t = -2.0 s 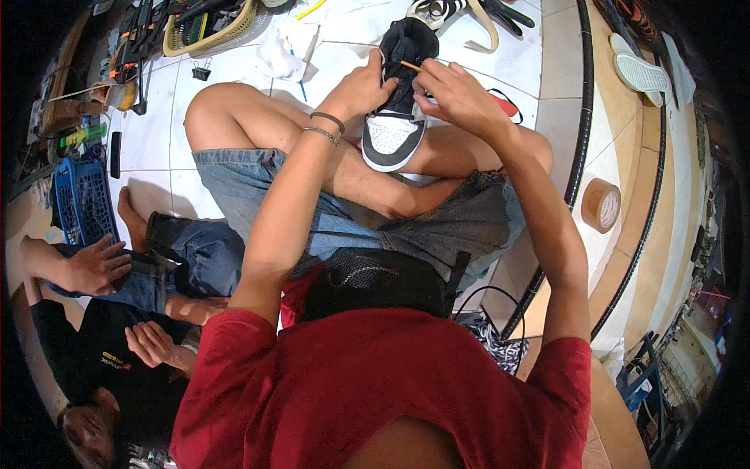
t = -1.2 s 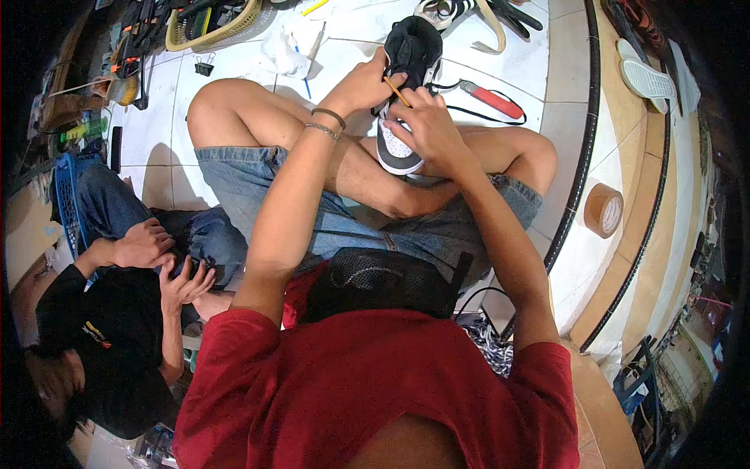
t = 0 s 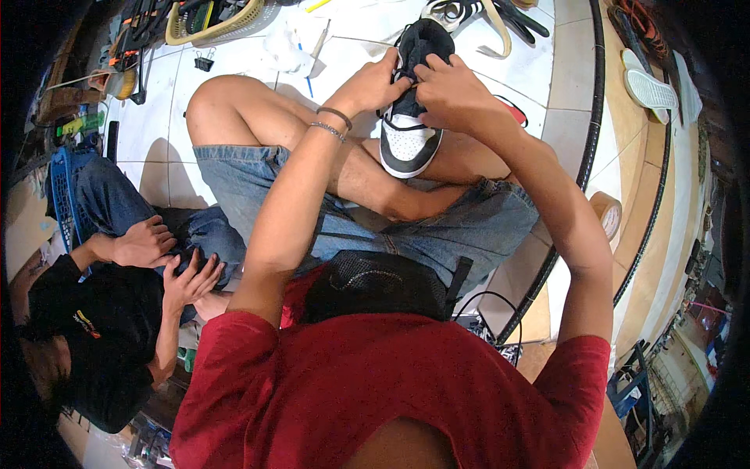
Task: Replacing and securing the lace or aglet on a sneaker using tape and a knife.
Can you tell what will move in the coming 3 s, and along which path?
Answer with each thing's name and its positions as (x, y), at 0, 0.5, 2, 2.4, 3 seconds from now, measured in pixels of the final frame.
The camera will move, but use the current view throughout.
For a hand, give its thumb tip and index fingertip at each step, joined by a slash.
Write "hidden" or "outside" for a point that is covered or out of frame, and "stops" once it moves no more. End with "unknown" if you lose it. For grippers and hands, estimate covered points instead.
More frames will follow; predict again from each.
black and white sneaker: (414, 103) (415, 104) (409, 124) stops
right hand: (428, 114)/(430, 101) (430, 89)/(427, 84) unknown

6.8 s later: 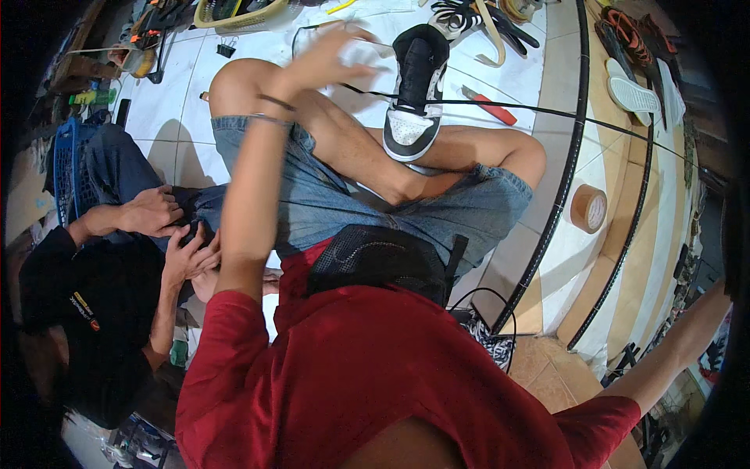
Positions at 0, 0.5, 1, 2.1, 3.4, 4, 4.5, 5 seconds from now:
black and white sneaker: (416, 94) (416, 94) (416, 94) (416, 94) (420, 97) (437, 109) stops
black shoelace with taped tips: hidden (423, 103) (412, 108) (412, 108) (406, 109) (399, 117) (417, 107) (408, 118)
left hand: (353, 71)/(354, 39) (384, 98)/(381, 93) (387, 91)/(373, 97) (381, 94)/(380, 94) (390, 80)/(385, 87) (379, 96)/(372, 95) (422, 135)/(416, 131) (400, 108)/(395, 102)

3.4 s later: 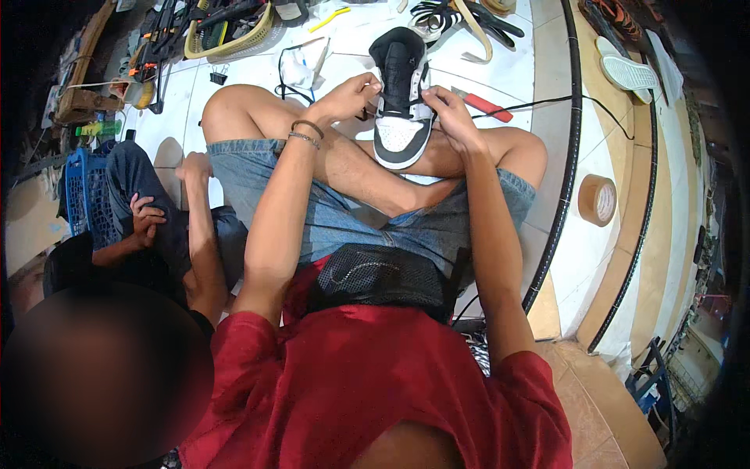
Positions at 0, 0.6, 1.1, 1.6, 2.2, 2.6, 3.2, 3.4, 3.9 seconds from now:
black shoelace with taped tips: (401, 114) (394, 122) (410, 110) (400, 122) (401, 124) (393, 118) (391, 122) (387, 122) (395, 117)
left hand: (381, 87)/(378, 94) (371, 103)/(365, 104) (414, 139)/(409, 135) (388, 113)/(383, 108) (428, 146)/(424, 146) (345, 105)/(343, 104) (347, 116)/(343, 113) (346, 116)/(342, 112) (351, 102)/(347, 100)
right hand: (422, 93)/(416, 98) (415, 99)/(420, 98) (420, 95)/(423, 98) (420, 93)/(423, 96) (424, 95)/(428, 98) (424, 95)/(425, 99) (395, 86)/(404, 87) (385, 93)/(397, 86) (440, 109)/(449, 110)

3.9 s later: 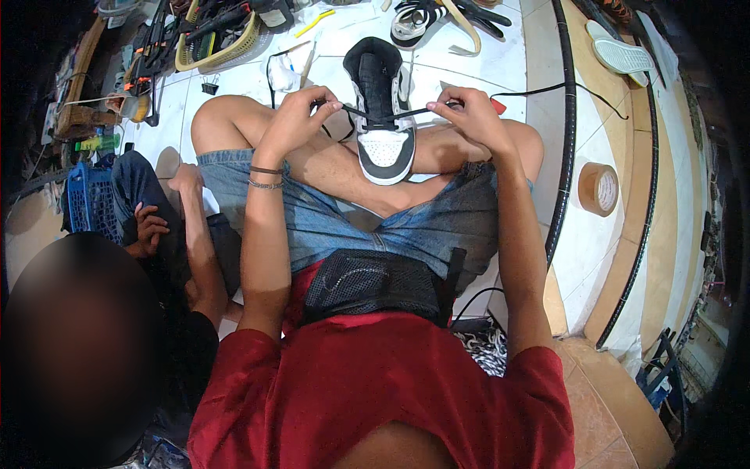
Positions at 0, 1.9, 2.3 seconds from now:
left hand: (338, 106)/(334, 104) (299, 94)/(291, 92) (252, 63)/(243, 73)

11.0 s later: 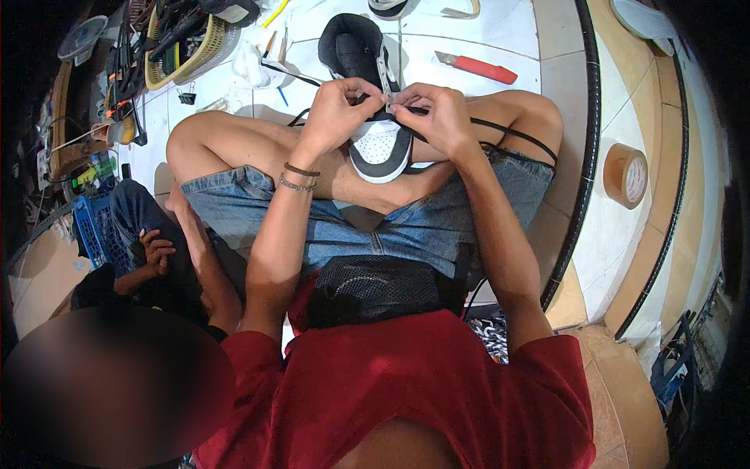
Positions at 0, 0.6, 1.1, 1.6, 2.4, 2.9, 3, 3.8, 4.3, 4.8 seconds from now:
black and white sneaker: (371, 97) (377, 98) (379, 94) (382, 91) (378, 93) (381, 91) (378, 90) (401, 88) stops
black shoelace with taped tips: (389, 114) (391, 112) (388, 112) (391, 112) (391, 112) (391, 112) (391, 111) (410, 125) (470, 150) (484, 205)
left hand: (380, 99)/(378, 99) (380, 98)/(378, 99) (381, 100)/(379, 101) (383, 100)/(381, 99) (382, 98)/(380, 98) (382, 107)/(380, 105) (383, 107)/(381, 105) (355, 98)/(353, 91) (468, 168)/(469, 140) (486, 194)/(497, 188)
right hand: (394, 109)/(397, 102) (398, 112)/(399, 105) (394, 111)/(398, 105) (394, 108)/(400, 102) (400, 115)/(400, 105) (397, 110)/(401, 101) (398, 110)/(401, 101) (410, 103)/(409, 97) (481, 170)/(485, 145) (474, 223)/(496, 206)

